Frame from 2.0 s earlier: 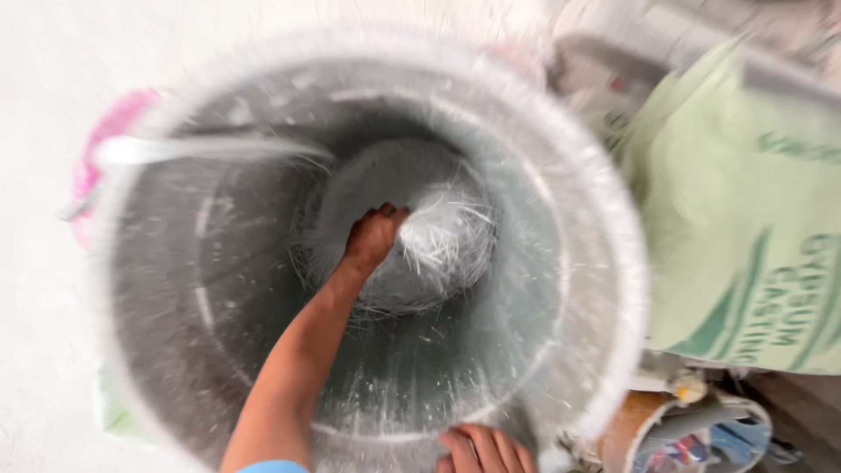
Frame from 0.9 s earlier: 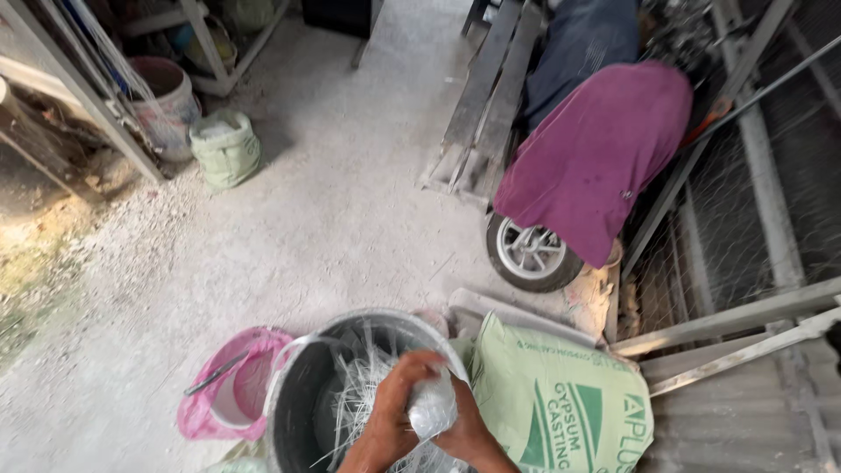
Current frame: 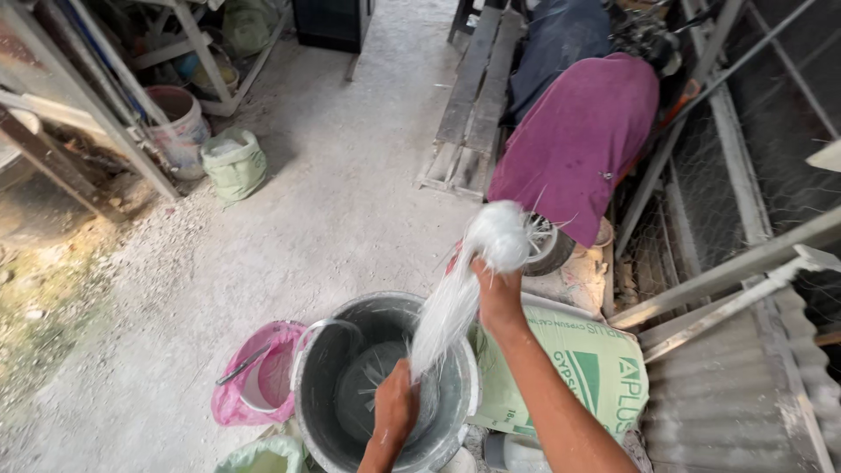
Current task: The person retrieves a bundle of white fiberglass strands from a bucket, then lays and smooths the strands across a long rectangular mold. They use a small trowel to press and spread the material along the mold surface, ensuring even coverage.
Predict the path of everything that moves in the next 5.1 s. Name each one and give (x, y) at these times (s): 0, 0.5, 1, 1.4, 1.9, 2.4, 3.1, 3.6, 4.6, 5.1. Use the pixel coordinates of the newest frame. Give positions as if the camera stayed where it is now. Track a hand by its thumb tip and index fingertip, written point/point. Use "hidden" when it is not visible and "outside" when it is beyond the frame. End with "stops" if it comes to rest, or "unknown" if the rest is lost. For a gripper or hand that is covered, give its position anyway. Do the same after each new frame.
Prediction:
bundle of white fiberglass strands: (470, 269) (449, 364) outside outside hidden hidden hidden hidden hidden hidden
left hand: (414, 382)/(413, 368) (361, 330)/(356, 321) outside outside outside outside outside outside outside outside
right hand: (472, 257)/(482, 225) (452, 343)/(462, 319) outside outside unknown

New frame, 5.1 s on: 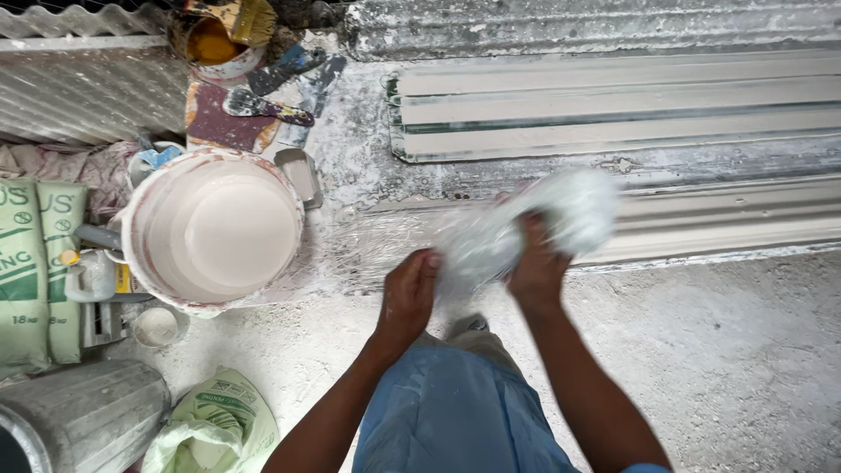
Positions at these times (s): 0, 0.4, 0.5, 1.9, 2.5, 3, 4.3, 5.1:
bundle of white fiberglass strands: (539, 221) (600, 186) (561, 202) (713, 186) (747, 182) (716, 192) (829, 148) outside
left hand: (427, 266)/(431, 254) (407, 266)/(390, 246) (437, 263)/(427, 250) (490, 271)/(492, 266) (521, 266)/(513, 268) (583, 259)/(581, 252) (603, 246)/(596, 242) (641, 262)/(614, 240)
right hand: (521, 238)/(530, 201) (591, 181)/(586, 166) (561, 205)/(555, 187) (704, 178)/(701, 162) (747, 173)/(739, 175) (714, 172)/(712, 160) (822, 148)/(816, 134) outside

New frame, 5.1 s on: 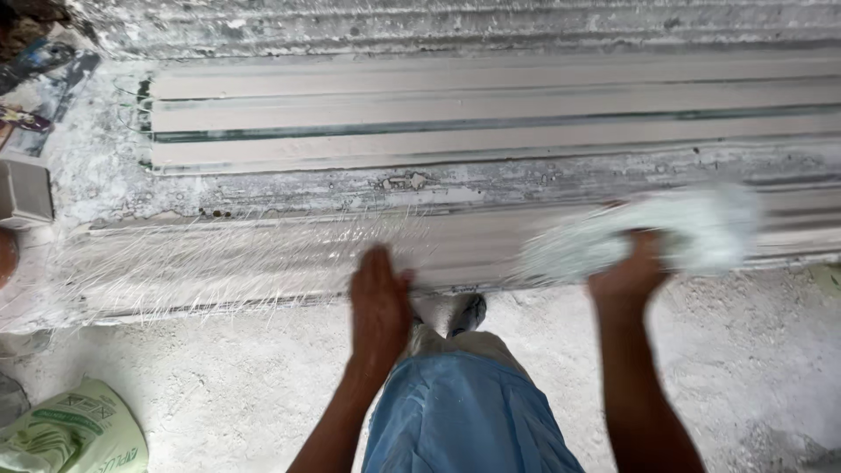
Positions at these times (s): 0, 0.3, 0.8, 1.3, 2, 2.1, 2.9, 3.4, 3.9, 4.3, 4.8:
bundle of white fiberglass strands: (650, 230) (652, 218) (612, 220) (646, 207) (694, 180) (765, 149) (684, 206) (762, 175) outside outside outside
left hand: (414, 272)/(394, 247) (443, 279)/(448, 279) (480, 280)/(484, 281) (551, 280)/(544, 258) (535, 256)/(537, 252) (485, 260)/(478, 251) (579, 261)/(570, 249) (586, 257)/(565, 238) (588, 263)/(592, 238) (607, 255)/(597, 250) (656, 247)/(654, 244)
right hand: (659, 228)/(656, 215) (679, 227)/(675, 215) (636, 201)/(628, 191) (653, 196)/(649, 174) (718, 168)/(700, 165) (757, 152)/(745, 156) (724, 187)/(730, 184) (753, 171)/(741, 167) outside outside outside

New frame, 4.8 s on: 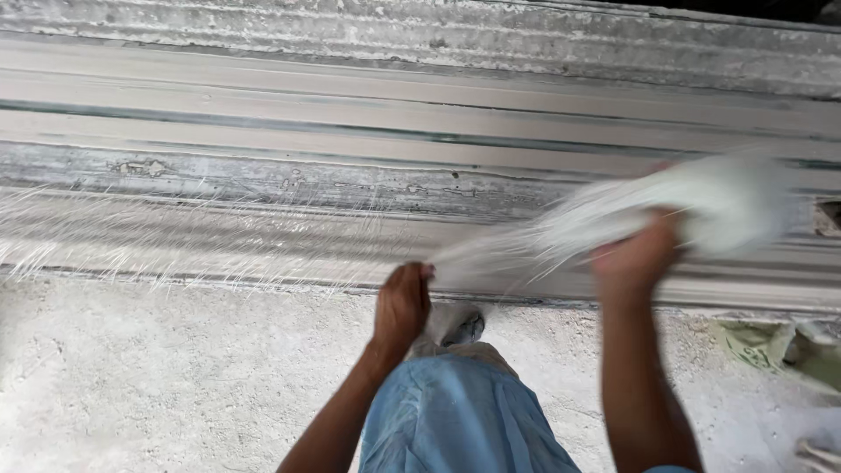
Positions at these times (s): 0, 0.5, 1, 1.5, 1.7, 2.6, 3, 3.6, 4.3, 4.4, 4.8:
bundle of white fiberglass strands: (664, 204) (622, 242) (628, 268) (681, 240) (773, 212) outside outside outside outside outside outside
left hand: (423, 275)/(428, 272) (484, 294)/(489, 293) (540, 309)/(537, 293) (568, 300)/(561, 291) (564, 286)/(565, 294) (603, 296)/(584, 270) (624, 289)/(613, 286) (703, 293)/(691, 299) (730, 292)/(712, 281) (787, 310)/(754, 283) (776, 294)/(765, 294)
right hand: (656, 211)/(655, 191) (608, 240)/(607, 226) (694, 233)/(684, 209) (728, 225)/(714, 200) (773, 208)/(760, 177) outside outside outside outside outside outside

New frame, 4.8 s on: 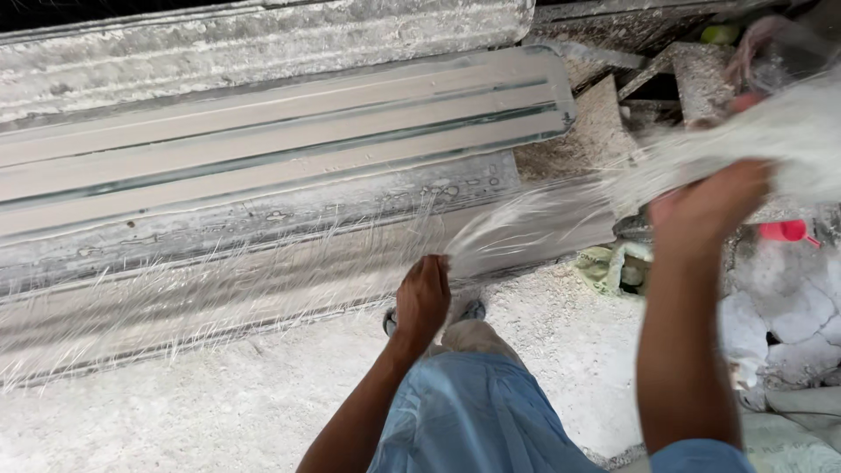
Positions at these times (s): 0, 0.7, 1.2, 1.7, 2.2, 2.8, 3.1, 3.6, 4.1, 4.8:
bundle of white fiberglass strands: (749, 147) (804, 119) (820, 76) (805, 111) (701, 179) (727, 184) (818, 149) outside (782, 164) outside
left hand: (437, 268)/(440, 268) (465, 257)/(444, 245) (480, 259)/(472, 266) (547, 241)/(546, 248) (631, 237)/(623, 228) (676, 209)/(667, 205) (660, 212)/(647, 221) (558, 225)/(542, 233) (638, 229)/(630, 232) (546, 240)/(535, 239)
right hand: (758, 138)/(723, 118) (783, 119)/(764, 97) (823, 68)/(795, 66) (804, 106)/(775, 102) (712, 164)/(679, 148) (757, 161)/(741, 132) (802, 140)/(794, 133) outside (767, 160)/(750, 150) outside

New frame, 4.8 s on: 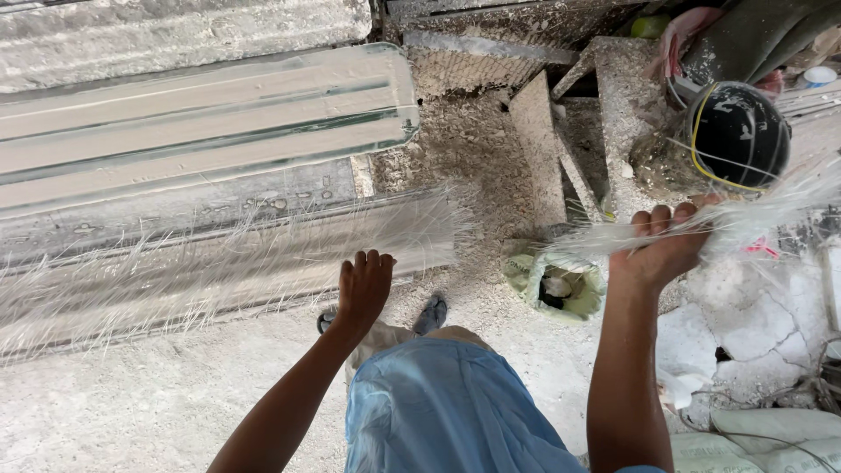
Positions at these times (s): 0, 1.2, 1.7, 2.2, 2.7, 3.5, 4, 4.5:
bundle of white fiberglass strands: (696, 223) (600, 138) (398, 206) (315, 166) outside outside outside outside
left hand: (392, 264)/(383, 263) (300, 283)/(297, 285) (330, 310)/(340, 308) (73, 319)/(72, 322) outside outside outside outside
right hand: (715, 205)/(701, 200) (610, 111)/(599, 101) (390, 191)/(379, 188) (315, 140)/(304, 120) (18, 189)/(12, 198) outside outside outside

